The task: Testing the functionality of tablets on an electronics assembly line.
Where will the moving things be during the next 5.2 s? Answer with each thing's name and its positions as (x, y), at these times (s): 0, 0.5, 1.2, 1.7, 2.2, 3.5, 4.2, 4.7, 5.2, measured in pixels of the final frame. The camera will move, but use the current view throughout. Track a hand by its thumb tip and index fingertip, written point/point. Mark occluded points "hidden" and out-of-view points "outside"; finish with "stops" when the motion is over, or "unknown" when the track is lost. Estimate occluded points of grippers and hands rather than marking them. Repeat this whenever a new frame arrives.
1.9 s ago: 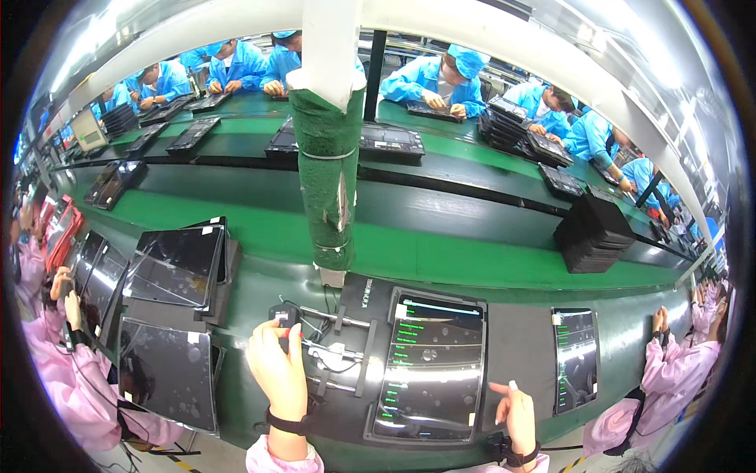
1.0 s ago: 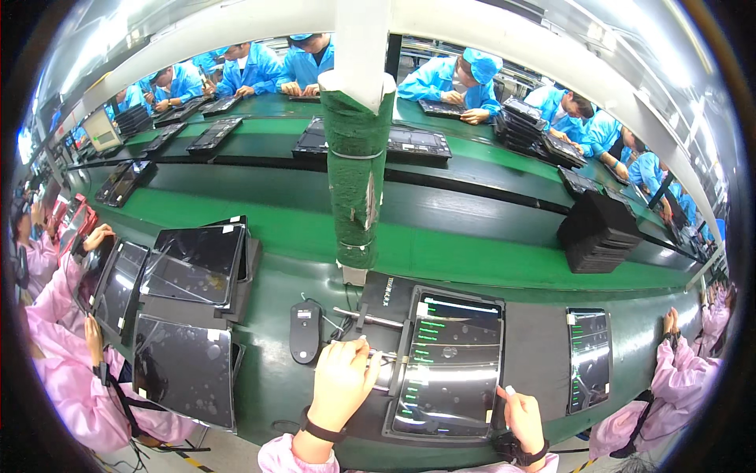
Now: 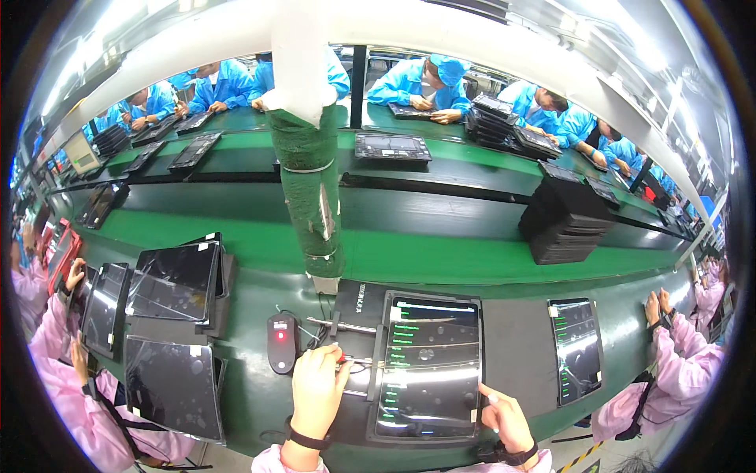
black tablet with green test menu: (431, 369) (439, 366) (522, 359) stops
black tablet with green test menu: (575, 350) (575, 350) (575, 350) (567, 352) (570, 350) (533, 352) (503, 338) (522, 331) (472, 363)
red-handled toggle clamp lever: (340, 358) (342, 359) (333, 357) (333, 352) (335, 353) (351, 358) (351, 358) (351, 358) (328, 345)
left hand: (347, 365)/(341, 356) (342, 362)/(338, 354) (338, 357)/(329, 354) (333, 356)/(326, 352) (333, 355)/(327, 352) (476, 449)/(472, 447) (479, 428)/(480, 412) (408, 377)/(396, 377) (322, 345)/(322, 334)
right hand: (488, 399)/(479, 383) (487, 402)/(477, 374) (578, 374)/(570, 364) (601, 365)/(606, 355) (617, 354)/(596, 361) (568, 376)/(542, 365) (533, 397)/(533, 360) (565, 373)/(533, 358) (543, 380)/(506, 381)

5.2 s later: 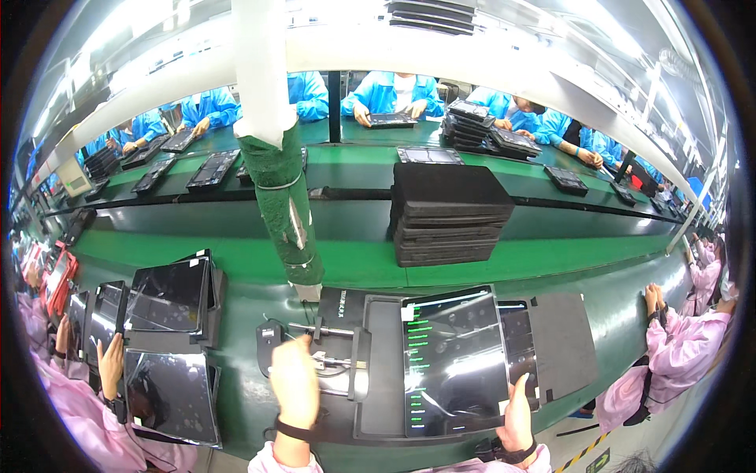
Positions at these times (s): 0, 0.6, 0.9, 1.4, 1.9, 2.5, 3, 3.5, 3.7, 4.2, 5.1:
black tablet with green test menu: (455, 362) (416, 367) stops
red-handled toggle clamp lever: (308, 348) (278, 348) (279, 347) (279, 348) (321, 359) (320, 360) (322, 360) (300, 352) (284, 347) (310, 356) (321, 357)
left hand: (306, 350)/(305, 340) (273, 344)/(276, 349) (275, 345)/(274, 346) (279, 350)/(273, 342) (329, 368)/(326, 356) (330, 368)/(328, 355) (331, 369)/(329, 355) (306, 352)/(301, 343) (285, 348)/(280, 343) (314, 357)/(307, 346) (258, 356)/(273, 353)
right hand: (529, 374)/(492, 378) (484, 389)/(470, 375) (475, 380)/(467, 379) (462, 388)/(464, 379) (458, 390)/(463, 381) (458, 389)/(463, 382) (458, 390)/(463, 382) (415, 374)/(411, 366) (399, 373)/(387, 364) (397, 379)/(375, 354) (424, 384)/(410, 364)

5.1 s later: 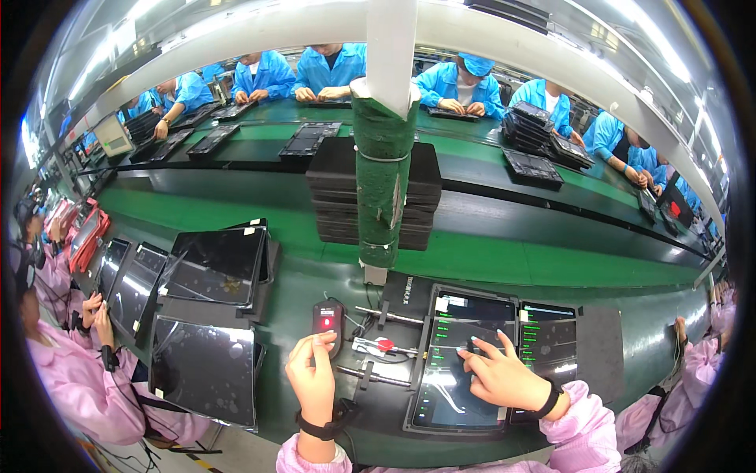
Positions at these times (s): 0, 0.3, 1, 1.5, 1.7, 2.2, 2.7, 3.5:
red-handled toggle clamp lever: (384, 344) (384, 344) (384, 344) (384, 344) (384, 344) (384, 344) (380, 342) (334, 328)
left hand: (316, 337)/(330, 335) (325, 339)/(334, 336) (306, 335)/(303, 324) (318, 335)/(310, 325) (309, 336)/(300, 325) (317, 335)/(309, 321) (384, 359)/(389, 341) (390, 359)/(385, 339)
right hand: (474, 380)/(465, 358) (508, 375)/(506, 354) (431, 362)/(429, 350) (438, 363)/(433, 342) (468, 364)/(468, 345) (570, 369)/(573, 357) (567, 392)/(578, 370) (574, 386)/(573, 371)

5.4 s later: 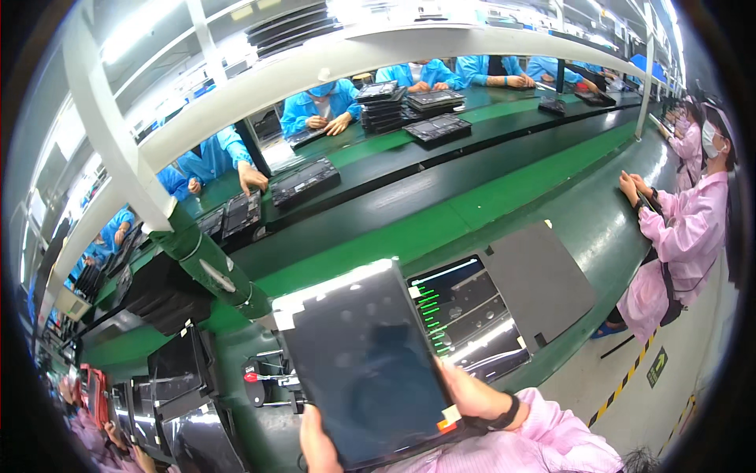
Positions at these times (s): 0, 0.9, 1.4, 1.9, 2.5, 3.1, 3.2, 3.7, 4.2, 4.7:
black tablet with green test menu: (470, 322) (470, 322) (470, 322) (470, 322) (470, 322) (484, 316) (487, 315) (484, 272) (377, 213) (331, 239)
black tablet with green test menu: (365, 364) (558, 284) (547, 282) (547, 282) (547, 282) (560, 272) (564, 271) (565, 239) (457, 192) (396, 208)
dark gray foam sheet: (534, 289) (534, 289) (534, 289) (534, 289) (513, 295) (528, 291) (532, 290) (529, 252) (417, 203) (364, 223)
left hand: (313, 401)/(327, 387) (296, 409)/(321, 402) (271, 424)/(303, 412) (362, 370)/(396, 371) (406, 315)/(417, 339) (429, 315)/(438, 338) (431, 313)/(445, 336) (425, 261)/(454, 284) (315, 203)/(339, 206) (274, 232)/(285, 241)
right hand: (437, 363)/(419, 351) (605, 267)/(577, 270) (619, 255)/(609, 254) (605, 273)/(598, 275) (586, 258)/(579, 278) (603, 244)/(589, 272) (607, 246)/(593, 273) (615, 221)/(599, 240) (502, 166)/(490, 199) (418, 190)/(425, 190)

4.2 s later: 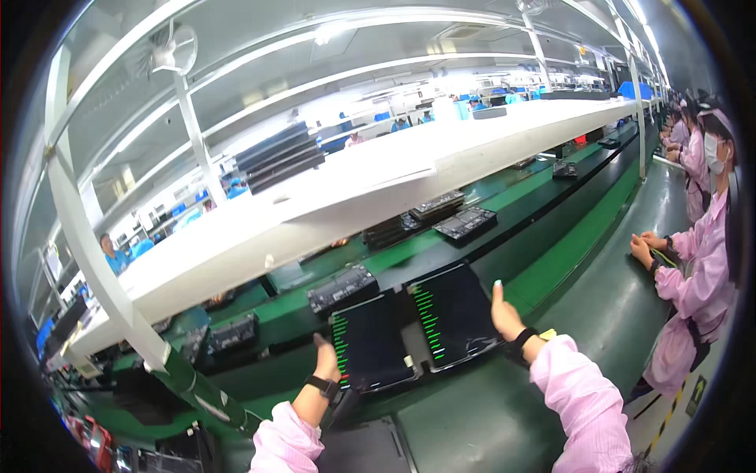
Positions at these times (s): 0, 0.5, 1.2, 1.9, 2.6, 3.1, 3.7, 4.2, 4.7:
black tablet with green test menu: (371, 345) (332, 365) (279, 393) stops
black tablet with green test menu: (455, 315) (396, 334) (342, 374) stops
dark gray foam sheet: (412, 331) (364, 350) (308, 387) stops
left hand: (316, 330)/(342, 331) (282, 351)/(294, 358) unknown
right hand: (500, 280)/(493, 312) (411, 321)/(422, 316) (447, 428)/(415, 451) (479, 388)/(461, 393) (455, 403)/(439, 407) (459, 401)/(445, 404) (464, 401)/(459, 403) stops

